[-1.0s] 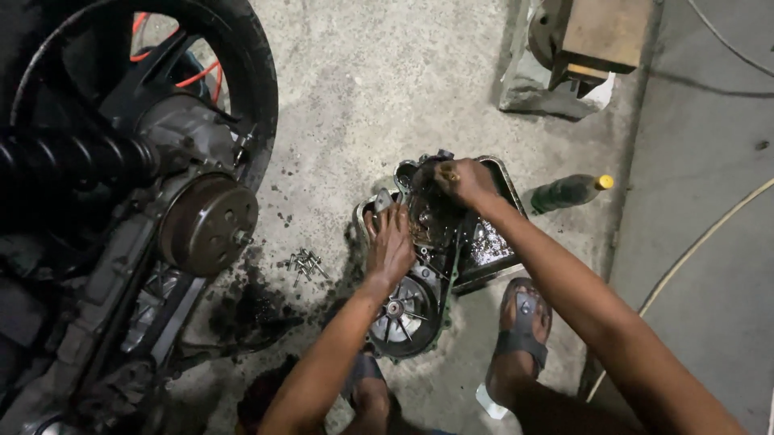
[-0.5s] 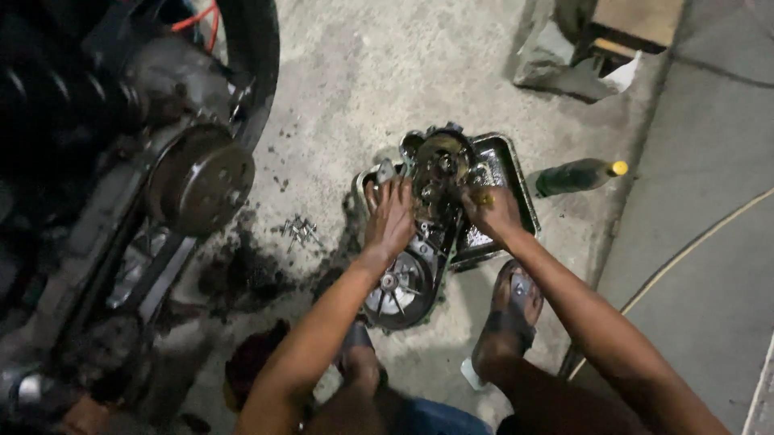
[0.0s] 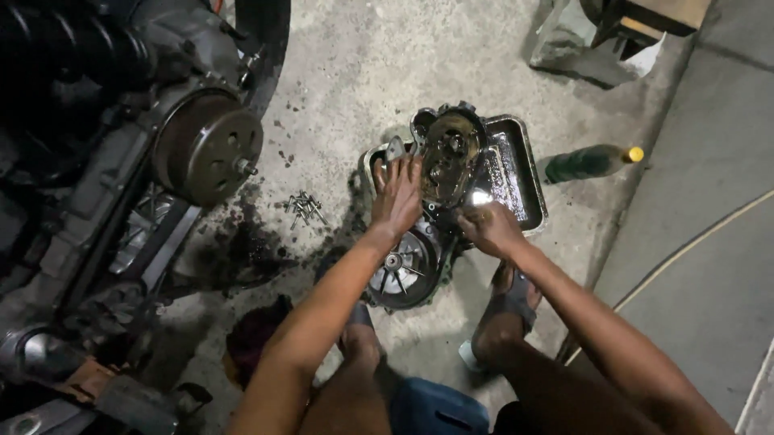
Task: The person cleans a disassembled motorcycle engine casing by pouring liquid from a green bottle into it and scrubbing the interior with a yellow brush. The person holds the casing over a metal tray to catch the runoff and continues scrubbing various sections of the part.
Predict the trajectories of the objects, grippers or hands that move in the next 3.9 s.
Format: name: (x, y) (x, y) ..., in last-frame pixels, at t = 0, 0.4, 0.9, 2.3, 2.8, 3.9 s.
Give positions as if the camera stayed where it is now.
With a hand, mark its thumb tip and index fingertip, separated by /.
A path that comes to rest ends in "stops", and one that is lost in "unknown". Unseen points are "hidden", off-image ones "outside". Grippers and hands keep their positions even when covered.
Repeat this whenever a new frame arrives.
yellow-handled brush: (469, 221) (457, 250) (433, 233) (413, 213) (411, 216) (420, 221)
left hand: (417, 191)/(418, 161) (415, 186)/(414, 160) (414, 180)/(410, 160) (380, 218)/(377, 211) stops
right hand: (455, 220)/(458, 223) (453, 257)/(453, 257) (427, 234)/(438, 235) (399, 215)/(403, 216) (398, 210)/(403, 214) (404, 222)/(404, 220)

